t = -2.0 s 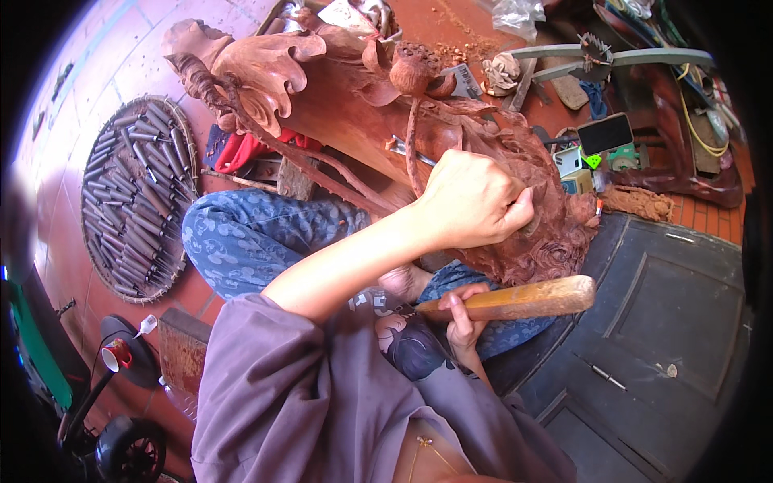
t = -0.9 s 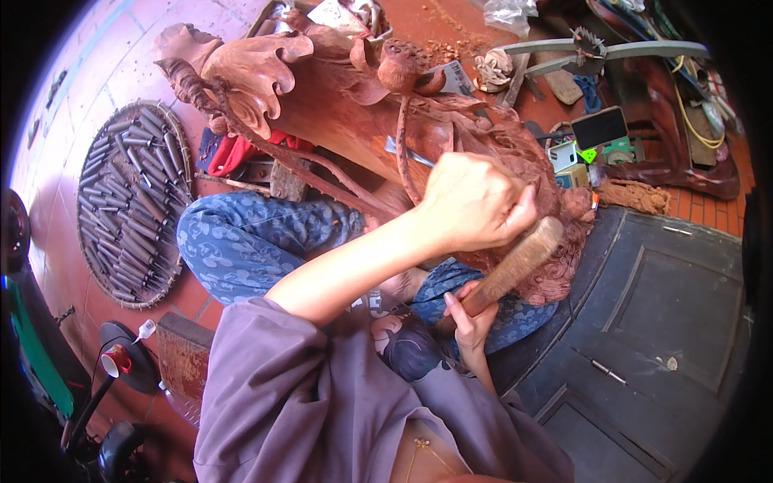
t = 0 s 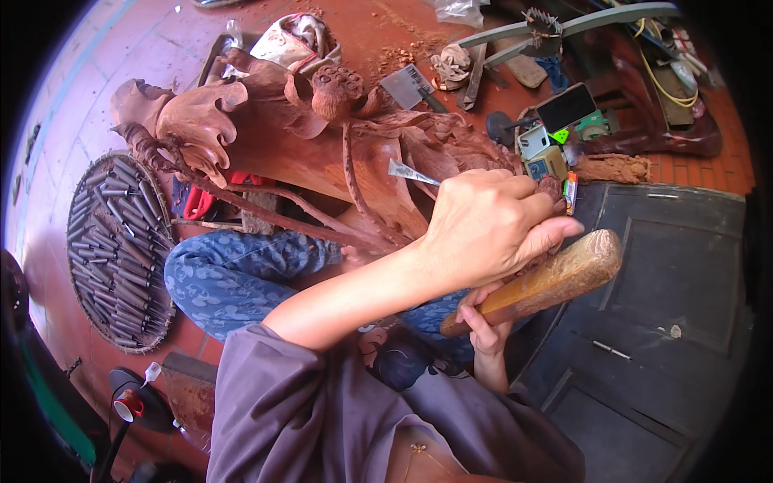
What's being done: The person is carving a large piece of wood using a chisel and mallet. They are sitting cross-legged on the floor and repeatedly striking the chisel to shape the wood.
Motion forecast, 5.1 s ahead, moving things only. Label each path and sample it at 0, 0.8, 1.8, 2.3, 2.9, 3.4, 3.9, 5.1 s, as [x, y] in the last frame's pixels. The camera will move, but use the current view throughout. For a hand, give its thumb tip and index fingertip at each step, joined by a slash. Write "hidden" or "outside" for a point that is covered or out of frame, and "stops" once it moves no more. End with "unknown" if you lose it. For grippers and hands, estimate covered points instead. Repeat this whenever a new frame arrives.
flat steel chisel: [420, 178] [405, 160] [401, 161] [397, 163] [410, 166] [400, 161] [395, 161] [379, 161]
wooden club mallet: [541, 285] [555, 262] [545, 267] [539, 272] [536, 286] [539, 279] [521, 286] [506, 282]
left hand: [566, 231]/[534, 216] [534, 139]/[506, 181] [521, 132]/[491, 170] [517, 140]/[484, 175] [538, 171]/[502, 197] [519, 144]/[485, 180] [515, 153]/[481, 185] [494, 158]/[463, 185]
right hand: [462, 307]/[480, 297] [480, 294]/[499, 303] [477, 297]/[496, 291] [474, 297]/[491, 296] [456, 309]/[476, 297] [461, 290]/[477, 289] [449, 299]/[464, 293] [436, 292]/[446, 303]

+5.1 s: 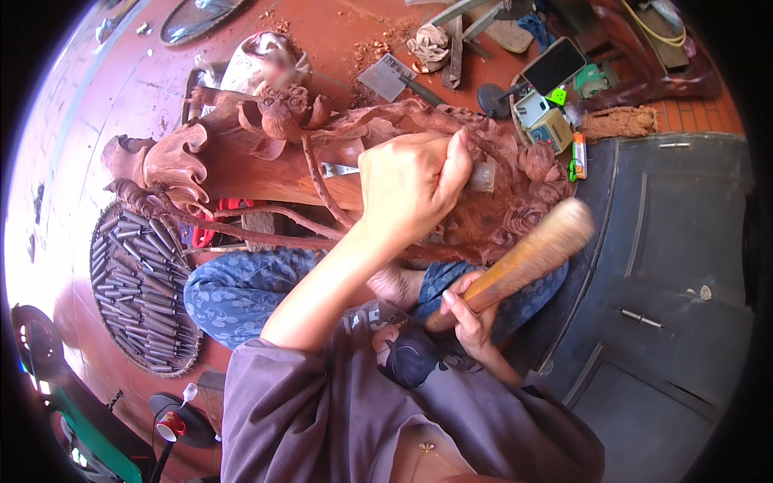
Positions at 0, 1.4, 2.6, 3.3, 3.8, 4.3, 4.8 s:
flat steel chisel: [348, 170] [334, 173] [364, 174] [353, 173] [346, 175] [337, 179] [396, 170]
wooden club mallet: [515, 267] [491, 254] [512, 277] [508, 276] [502, 277] [491, 257] [569, 264]
left hand: [467, 141]/[442, 176] [456, 148]/[430, 174] [480, 174]/[449, 197] [469, 175]/[437, 196] [460, 171]/[430, 193] [461, 162]/[432, 187] [582, 190]/[544, 144]
right hand: [443, 287]/[456, 297] [437, 293]/[452, 287] [449, 292]/[464, 287] [441, 294]/[454, 289] [435, 295]/[449, 291] [434, 301]/[450, 290] [488, 292]/[507, 279]

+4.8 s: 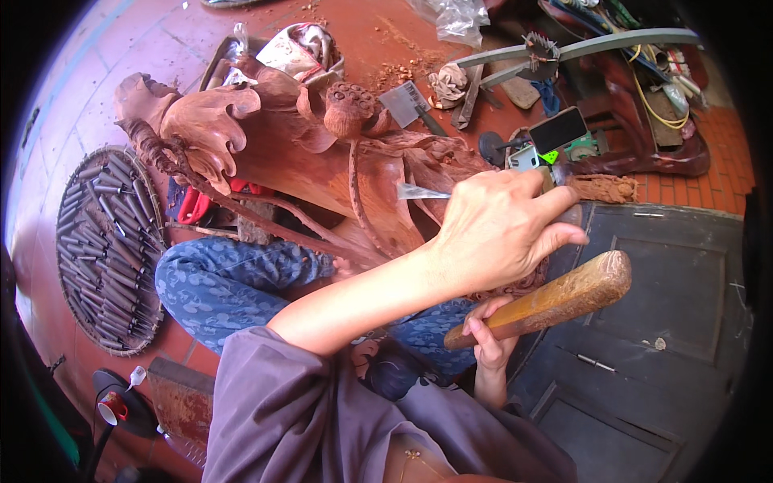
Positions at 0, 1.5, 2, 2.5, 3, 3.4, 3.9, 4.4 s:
flat steel chisel: [429, 194] [404, 177] [402, 178] [400, 181] [397, 190] [410, 175] [404, 174] [400, 174]
wooden club mallet: [546, 304] [521, 280] [517, 285] [507, 292] [495, 296] [543, 298] [516, 276] [504, 284]
left hand: [581, 243]/[558, 201] [532, 170]/[497, 199] [525, 169]/[494, 197] [520, 176]/[486, 200] [518, 203]/[487, 219] [540, 172]/[495, 203] [531, 164]/[492, 199] [523, 168]/[483, 201]
right hand: [470, 320]/[489, 311] [459, 316]/[476, 307] [456, 320]/[473, 315] [447, 322]/[463, 318] [432, 326]/[448, 318] [463, 322]/[483, 311] [456, 317]/[473, 314] [445, 323]/[463, 315]

